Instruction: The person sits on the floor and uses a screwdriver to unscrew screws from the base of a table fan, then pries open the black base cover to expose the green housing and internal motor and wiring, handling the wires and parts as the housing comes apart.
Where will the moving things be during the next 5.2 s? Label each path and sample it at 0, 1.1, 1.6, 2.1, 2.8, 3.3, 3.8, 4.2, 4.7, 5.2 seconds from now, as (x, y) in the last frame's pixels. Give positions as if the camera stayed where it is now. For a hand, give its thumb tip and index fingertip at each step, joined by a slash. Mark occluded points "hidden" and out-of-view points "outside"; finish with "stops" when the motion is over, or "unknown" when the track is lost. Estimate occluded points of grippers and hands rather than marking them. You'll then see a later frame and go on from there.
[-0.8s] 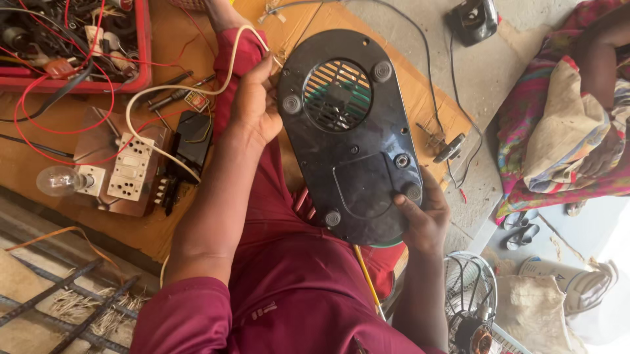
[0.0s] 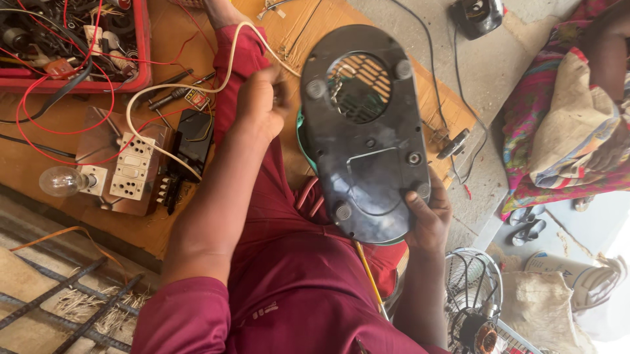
black oval base cover: (362, 134) (378, 176) (352, 131) (285, 145) (266, 118) (272, 117) (278, 115) (251, 124) (249, 127) (261, 129)
green housing with motor and wiring: (305, 143) (305, 143) (305, 143) (305, 143) (360, 149) (385, 140) (380, 142) (345, 157) (327, 160) (330, 173)
left hand: (275, 60)/(278, 70) (284, 35)/(276, 45) (269, 103)/(289, 107) (255, 121)/(284, 121) (249, 72)/(262, 73) unknown
right hand: (409, 195)/(424, 167) (430, 227)/(433, 208) (400, 197)/(428, 159) (434, 179)/(442, 168) (398, 184)/(402, 152) (426, 156)/(398, 142) (417, 167)/(401, 144) (370, 219)/(385, 188) (364, 229)/(360, 198) (322, 124)/(318, 103)

